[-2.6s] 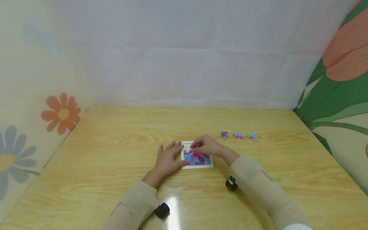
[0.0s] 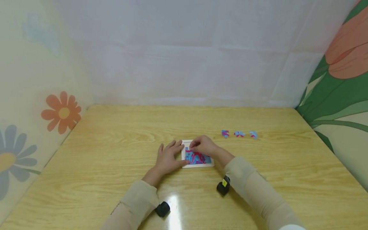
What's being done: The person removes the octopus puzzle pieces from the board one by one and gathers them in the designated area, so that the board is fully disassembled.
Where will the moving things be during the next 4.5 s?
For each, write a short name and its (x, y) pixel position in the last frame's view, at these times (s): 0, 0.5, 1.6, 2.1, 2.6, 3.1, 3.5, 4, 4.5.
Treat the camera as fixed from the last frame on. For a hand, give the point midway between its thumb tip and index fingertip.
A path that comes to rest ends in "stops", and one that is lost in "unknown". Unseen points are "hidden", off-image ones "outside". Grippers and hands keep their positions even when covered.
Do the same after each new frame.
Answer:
blue puzzle piece with pink tentacle stripe: (189, 151) (190, 150) (190, 150) (190, 149) (190, 149) (194, 148) (201, 147) (216, 146) hidden
right hand: (179, 148) (179, 147) (180, 147) (180, 145) (180, 145) (184, 144) (191, 145) (204, 142) unknown

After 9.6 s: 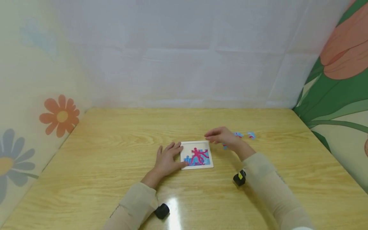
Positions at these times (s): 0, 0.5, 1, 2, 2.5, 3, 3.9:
right hand: (194, 137) (187, 144) (185, 147) stops

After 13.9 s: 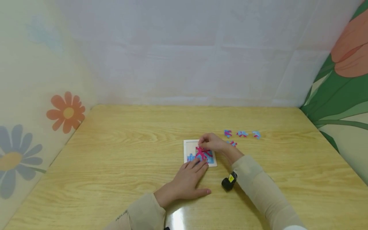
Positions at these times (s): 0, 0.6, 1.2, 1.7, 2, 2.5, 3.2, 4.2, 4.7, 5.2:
pink octopus body puzzle piece: (201, 152) (201, 152) (201, 151) (201, 148) (203, 146) (213, 145) (237, 138) (246, 142) stops
right hand: (188, 145) (187, 147) (189, 147) (189, 143) (191, 141) (202, 138) (224, 134) (232, 137) stops

